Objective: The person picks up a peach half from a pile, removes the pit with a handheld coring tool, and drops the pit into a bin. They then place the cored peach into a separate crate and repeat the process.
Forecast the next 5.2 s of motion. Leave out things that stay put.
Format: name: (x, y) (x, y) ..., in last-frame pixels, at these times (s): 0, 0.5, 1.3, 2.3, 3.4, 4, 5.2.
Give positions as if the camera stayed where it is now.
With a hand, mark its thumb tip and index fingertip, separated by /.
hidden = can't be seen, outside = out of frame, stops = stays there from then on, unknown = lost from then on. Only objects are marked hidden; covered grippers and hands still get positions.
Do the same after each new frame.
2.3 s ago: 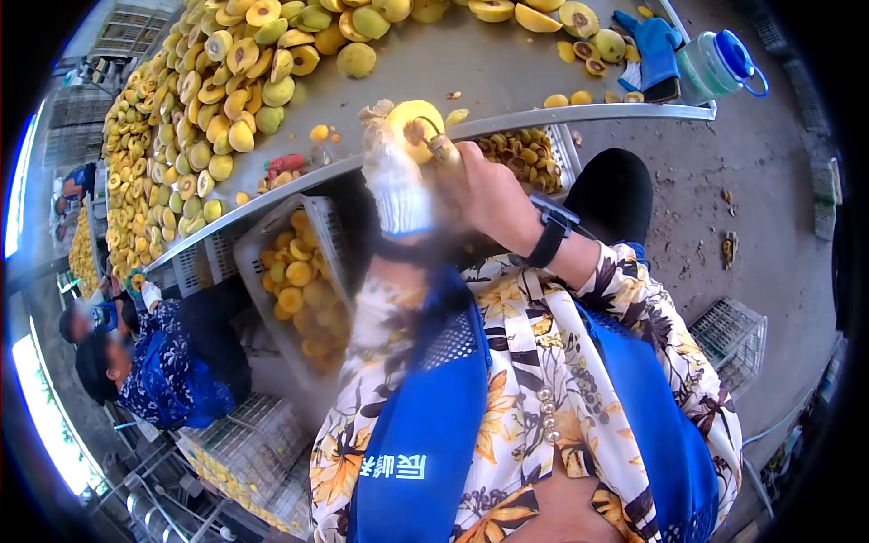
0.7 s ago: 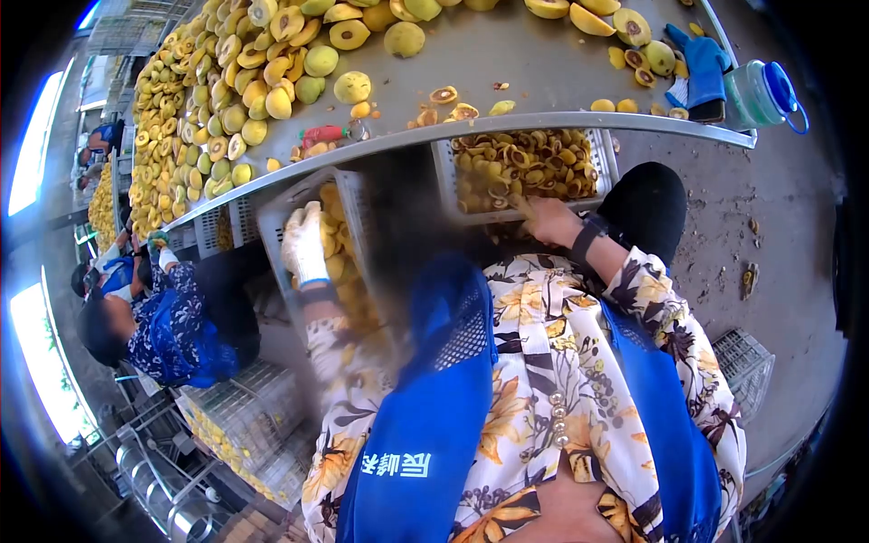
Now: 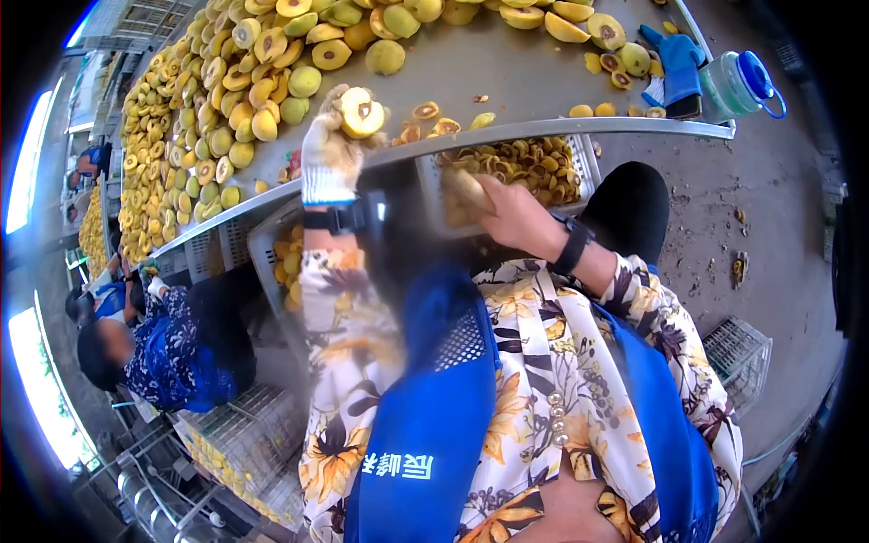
wooden-handled coring tool: (470, 190) (474, 158) (474, 163) (465, 171) (473, 185) (469, 202) (468, 143)
yellow peach half: (360, 113) (448, 143) (449, 147) (453, 149) (466, 150) (375, 186) hidden
yellow peach half: (386, 57) (386, 57) (386, 57) (386, 57) (386, 57) (386, 57) (439, 126)
left hand: (336, 104)/(354, 93) (415, 114)/(441, 112) (430, 112)/(450, 114) (436, 114)/(455, 118) (464, 118)/(467, 131) (348, 168)/(370, 167) (400, 99)/(437, 99)
right hand: (472, 210)/(481, 195) (475, 191)/(493, 182) (484, 199)/(493, 189) (471, 203)/(477, 200) (466, 213)/(464, 206) (469, 239)/(461, 227) (479, 177)/(490, 167)

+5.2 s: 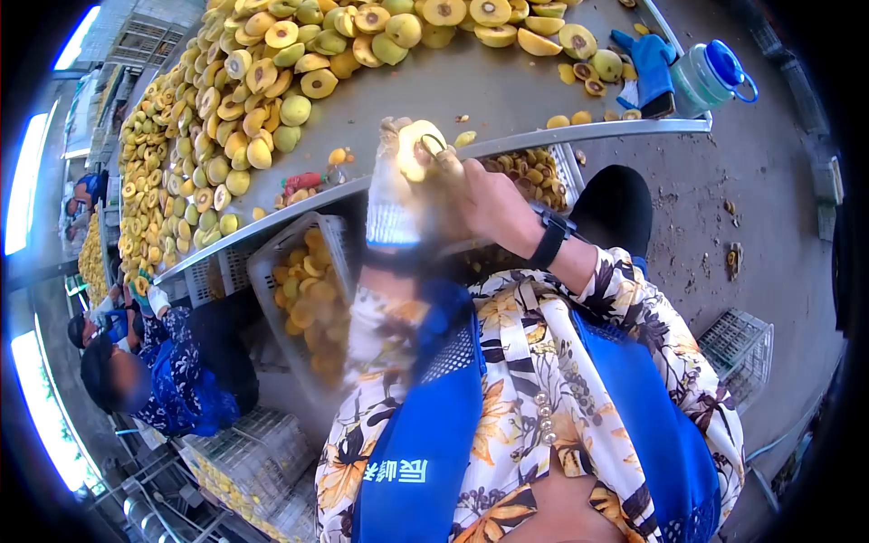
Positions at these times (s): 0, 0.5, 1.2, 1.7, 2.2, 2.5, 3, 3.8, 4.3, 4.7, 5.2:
wooden-handled coring tool: (447, 162) (458, 176) (452, 168) (450, 187) (457, 204) (461, 206) (459, 205) (457, 213) (451, 207) (456, 221) (449, 221)
yellow peach half: (420, 148) (443, 157) (420, 166) (435, 174) (440, 183) (450, 176) (456, 173) (451, 178) (449, 176) (452, 188) (450, 191)
left hand: (381, 125)/(415, 123) (421, 134)/(444, 133) (364, 147)/(415, 136) (382, 136)/(436, 144) (434, 129)/(454, 150) (428, 156)/(442, 154) (439, 145)/(449, 147) (432, 155)/(439, 154) (424, 157)/(437, 155) (423, 164)/(439, 166) (420, 168)/(439, 171)
right hand: (459, 193)/(469, 183) (477, 210)/(484, 199) (441, 186)/(454, 183) (472, 217)/(478, 207) (467, 231)/(470, 224) (457, 237)/(458, 229) (459, 234)/(469, 224) (466, 234)/(473, 220) (447, 241)/(450, 235) (460, 247)/(461, 235) (453, 251)/(451, 248)

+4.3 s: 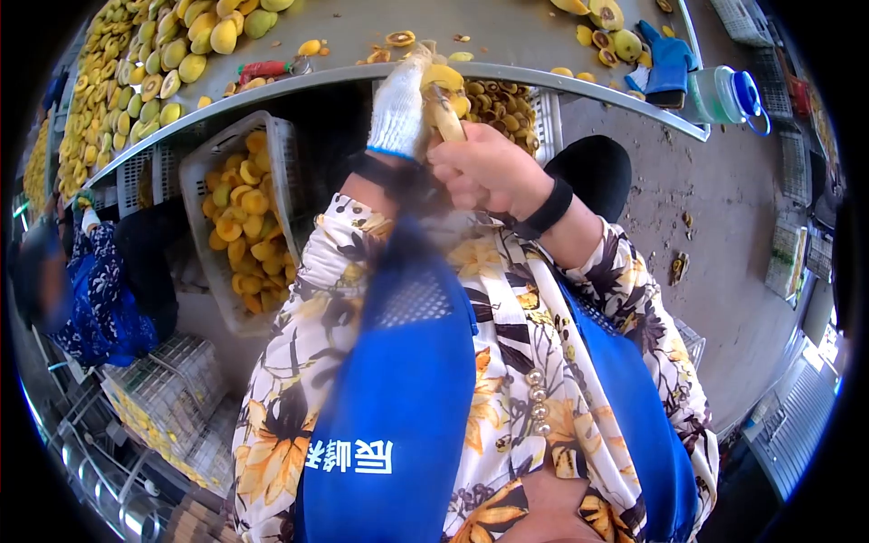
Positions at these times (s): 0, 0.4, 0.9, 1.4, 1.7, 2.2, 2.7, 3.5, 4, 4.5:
wooden-handled coring tool: (445, 119) (440, 140) (434, 137) (469, 120) (460, 91) (429, 118) (467, 124) (570, 60) (511, 85) (492, 98)
yellow peach half: (444, 90) (441, 105) (437, 108) (400, 113) (423, 116) (311, 141) hidden hidden hidden hidden
yellow peach half: hidden hidden hidden hidden hidden hidden hidden (543, 40) (481, 56) (492, 71)
left hand: (426, 58)/(439, 62) (419, 68)/(436, 76) (414, 71)/(434, 81) (374, 85)/(401, 90) (392, 83)/(420, 91) (283, 123)/(303, 121) (354, 15)/(343, 4) (534, 48)/(538, 13) (448, 11)/(466, 23) (482, 44)/(484, 39)
right hand: (431, 157)/(435, 151) (437, 171)/(440, 158) (430, 172)/(428, 169) (451, 143)/(463, 132) (442, 117)/(456, 108) (434, 139)/(448, 131) (462, 158)/(451, 136) (542, 56)/(532, 55) (503, 106)/(522, 99) (490, 138)/(504, 130)

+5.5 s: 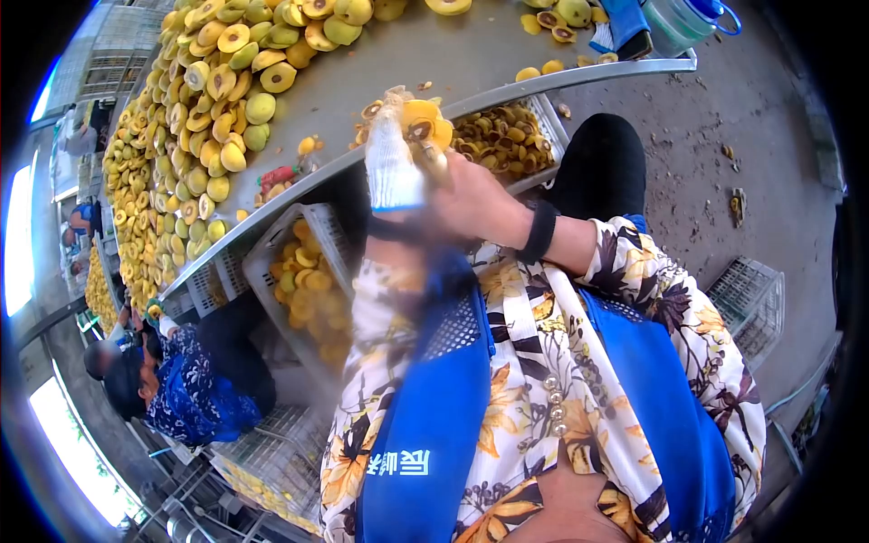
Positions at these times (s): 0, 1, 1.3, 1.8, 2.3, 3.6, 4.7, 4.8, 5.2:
wooden-handled coring tool: (432, 160) (439, 184) (403, 208) (455, 175) (516, 156) (465, 141) (443, 145) (440, 147) (451, 146)
yellow peach half: (424, 128) (307, 201) (323, 214) (282, 268) hidden hidden hidden hidden hidden
yellow peach half: hidden hidden hidden hidden hidden (447, 115) (401, 129) (405, 126) (435, 118)
left hand: (391, 103)/(414, 108) (263, 186)/(295, 170) (274, 208)/(313, 189) (255, 257)/(271, 255) (470, 5)/outside (444, 115)/(411, 94) (354, 121)/(389, 109) (355, 117)/(388, 106) (411, 107)/(410, 99)
right hand: (434, 187)/(436, 171) (448, 206)/(456, 198) (414, 228)/(417, 213) (454, 199)/(458, 185) (510, 175)/(517, 172) (472, 175)/(485, 164) (433, 170)/(457, 162) (438, 176)/(462, 165) (455, 179)/(470, 169)

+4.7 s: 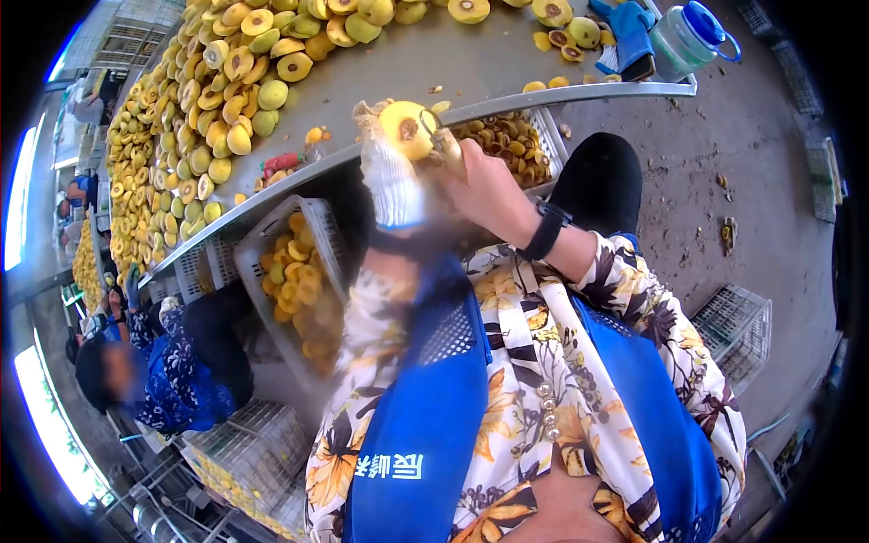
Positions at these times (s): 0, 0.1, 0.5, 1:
wooden-handled coring tool: (447, 148) (444, 150) (455, 151) (442, 173)
yellow peach half: (407, 129) (412, 126) (442, 122) (432, 144)
left hand: (363, 115)/(398, 108) (365, 112)/(398, 105) (420, 108)/(420, 101) (404, 112)/(419, 111)
right hand: (436, 171)/(459, 166) (440, 178)/(463, 170) (455, 183)/(471, 175) (443, 205)/(439, 196)

